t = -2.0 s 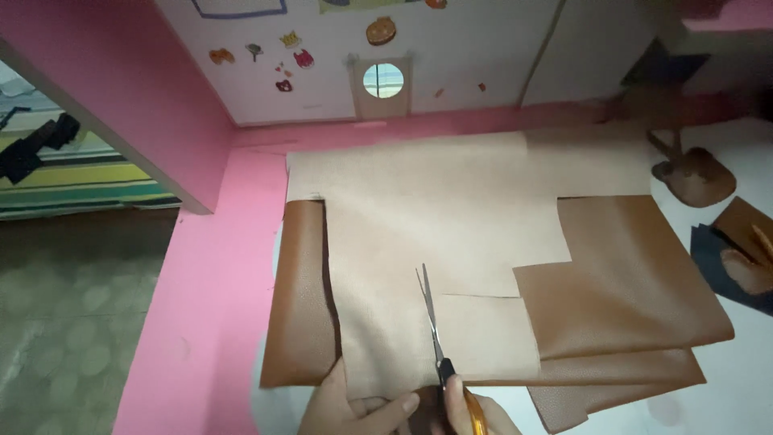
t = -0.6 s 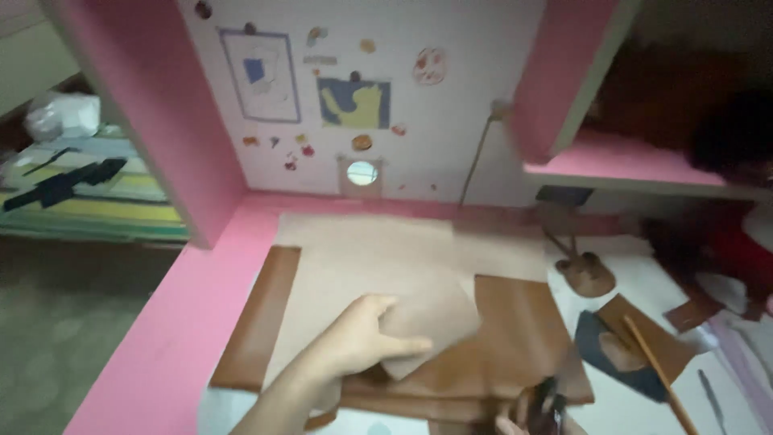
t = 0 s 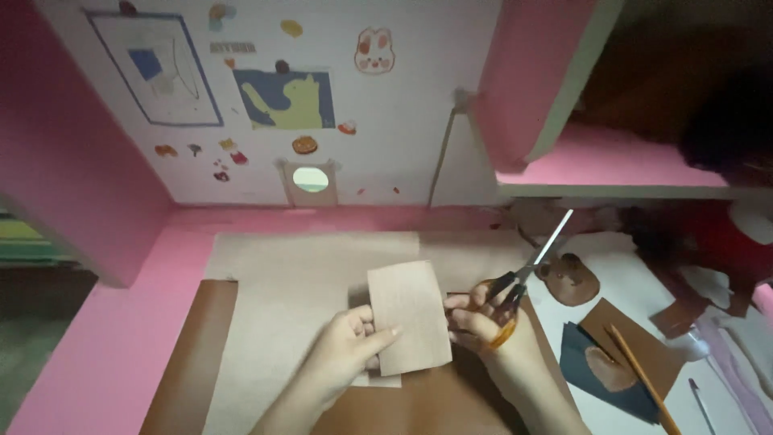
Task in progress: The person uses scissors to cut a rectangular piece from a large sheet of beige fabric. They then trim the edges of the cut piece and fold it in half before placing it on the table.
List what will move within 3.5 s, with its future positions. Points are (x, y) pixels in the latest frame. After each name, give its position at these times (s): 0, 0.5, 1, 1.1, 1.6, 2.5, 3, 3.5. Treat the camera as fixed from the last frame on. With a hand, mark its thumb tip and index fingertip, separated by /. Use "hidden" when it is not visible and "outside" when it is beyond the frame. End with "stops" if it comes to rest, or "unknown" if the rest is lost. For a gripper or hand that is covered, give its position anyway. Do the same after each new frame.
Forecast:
orange-handled scissors: (524, 273) (502, 277) (508, 280) (516, 280) (518, 280) (544, 272) (524, 281) (500, 288)
brown leather rectangle with beige backing: (409, 318) (400, 306) (408, 340) (412, 343) (406, 320) (415, 320) (419, 320) (402, 355)
left hand: (401, 329)/(406, 318) (394, 319)/(393, 304) (380, 309)/(380, 279) (388, 323)/(386, 286) (384, 308)/(373, 266) (364, 330)/(393, 336) (386, 321)/(387, 314) (386, 312)/(388, 305)
right hand: (452, 316)/(473, 303) (451, 334)/(466, 317) (451, 327)/(475, 319) (452, 324)/(476, 316) (450, 322)/(477, 313) (474, 308)/(495, 305) (454, 325)/(491, 293) (444, 333)/(467, 326)

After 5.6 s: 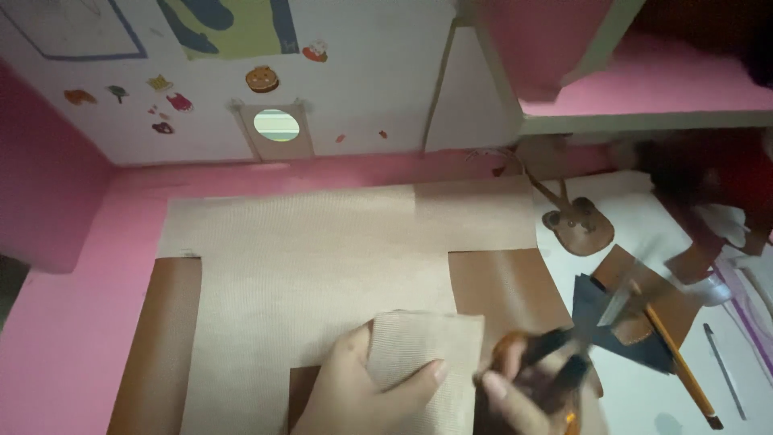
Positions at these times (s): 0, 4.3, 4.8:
brown leather rectangle with beige backing: (425, 375) (418, 333) (419, 335)
left hand: (437, 361)/(439, 335) (410, 345)/(407, 344) (412, 349)/(413, 332)

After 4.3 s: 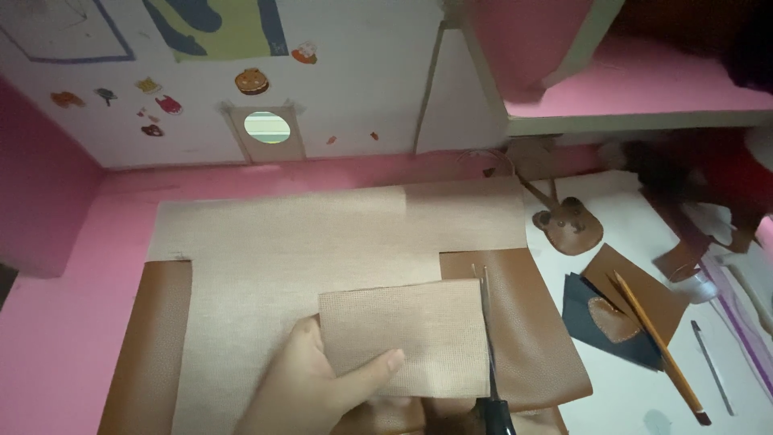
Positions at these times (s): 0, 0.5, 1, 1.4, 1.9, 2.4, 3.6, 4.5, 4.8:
orange-handled scissors: hidden (491, 383) (514, 357) (530, 329) (509, 302) (526, 312) (526, 312) (573, 328) (636, 363)
large brown leather sheet with beige backing: (344, 302) (344, 302) (344, 302) (344, 302) (344, 302) (344, 302) (344, 302) (340, 318) (342, 316)
brown leather rectangle with beige backing: (406, 340) (407, 341) (390, 319) (338, 285) (355, 294) (365, 288) (486, 375) (528, 373) (583, 393)
left hand: (398, 352)/(395, 350) (400, 356)/(401, 338) (383, 336)/(380, 316) (330, 295)/(332, 273) (341, 305)/(345, 284) (353, 299)/(347, 277) (436, 383)/(451, 340) (300, 267)/(308, 208) (307, 280)/(295, 207)

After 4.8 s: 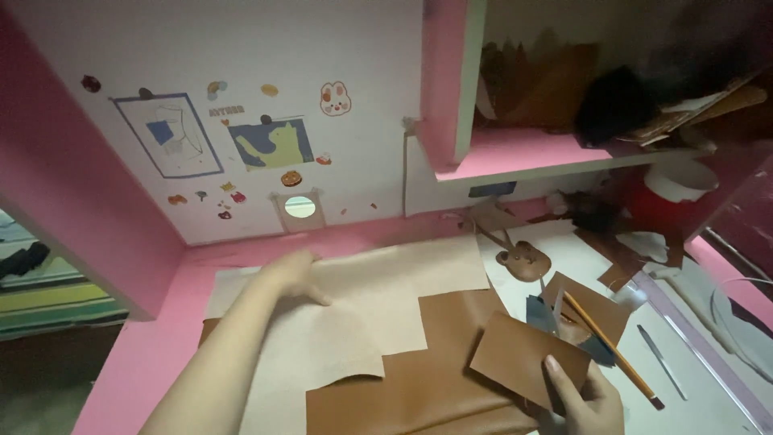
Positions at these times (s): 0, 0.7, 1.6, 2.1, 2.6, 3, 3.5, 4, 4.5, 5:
orange-handled scissors: (559, 332) (556, 323) (554, 324) (551, 333) (537, 403) (493, 344) (593, 330) (509, 353) (503, 397) (503, 397)
large brown leather sheet with beige backing: (356, 341) (302, 323) (292, 310) (300, 318) (286, 322) stops
brown leather rectangle with beige backing: (529, 362) (528, 365) (531, 369) (526, 368) (523, 382) (484, 386) (580, 368) (515, 404) (507, 376) (498, 375)
left hand: (328, 307)/(319, 258) (273, 287)/(270, 262) (252, 256)/(252, 234) (315, 354)/(315, 335) (387, 409)/(392, 357) (407, 326)/(424, 322) (443, 302)/(440, 292) (466, 307)/(465, 312) (524, 387)/(522, 385) unknown
right hand: (551, 357)/(548, 350) (547, 356)/(545, 351) (547, 361)/(545, 355) (542, 360)/(544, 358) (547, 375)/(533, 361) (498, 377)/(491, 375) (593, 363)/(584, 362) (520, 391)/(508, 378) (526, 391)/(516, 396) (571, 266)/(571, 269)

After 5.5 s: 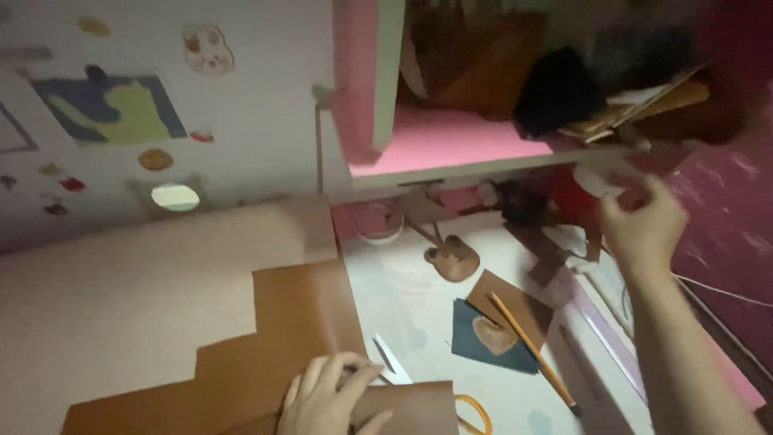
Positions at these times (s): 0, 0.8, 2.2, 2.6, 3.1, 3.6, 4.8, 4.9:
brown leather rectangle with beige backing: (408, 411) (386, 431) (382, 413) (373, 398) (395, 420) (375, 396) (384, 386) (384, 387)
brown leather rectangle: (513, 304) (515, 271) (350, 362) (367, 353) (374, 373) (363, 350) hidden hidden
left hand: (356, 411)/(354, 378) (374, 406)/(373, 400) (358, 401)/(364, 361) (343, 380)/(329, 401) (366, 396)/(358, 402) (342, 378)/(303, 409) (351, 398)/(363, 370) (351, 397)/(363, 370)
right hand: (599, 208)/(602, 195) (542, 274)/(541, 267) (402, 399)/(421, 368) (397, 394)/(397, 381) (422, 365)/(426, 380) (409, 386)/(411, 369) (418, 378)/(422, 371) (417, 378)/(421, 371)

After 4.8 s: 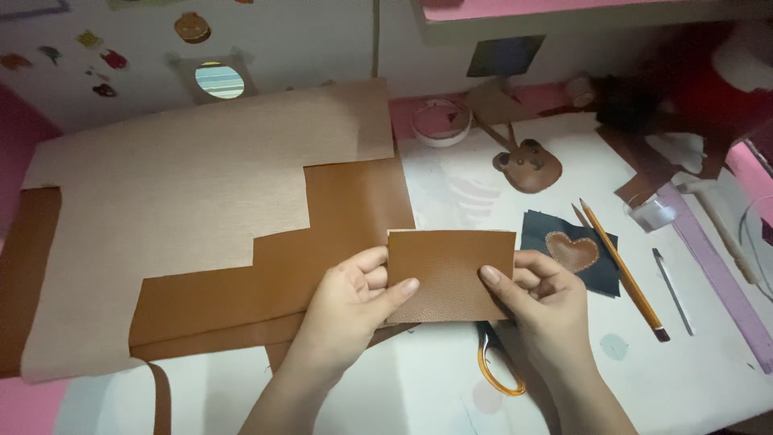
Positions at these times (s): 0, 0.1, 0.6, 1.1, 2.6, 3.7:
brown leather rectangle with beige backing: (451, 275) (450, 276) (450, 277) (448, 276) (431, 283) (432, 388)
brown leather rectangle: hidden hidden hidden (392, 230) hidden (381, 322)
left hand: (416, 281)/(429, 256) (417, 280)/(429, 256) (416, 281)/(428, 255) (415, 278)/(426, 251) (399, 263)/(397, 277) (386, 424)/(380, 345)
right hand: (488, 272)/(492, 266) (488, 272)/(491, 266) (488, 272)/(498, 265) (483, 277)/(488, 262) (487, 276)/(481, 269) (473, 366)/(464, 361)

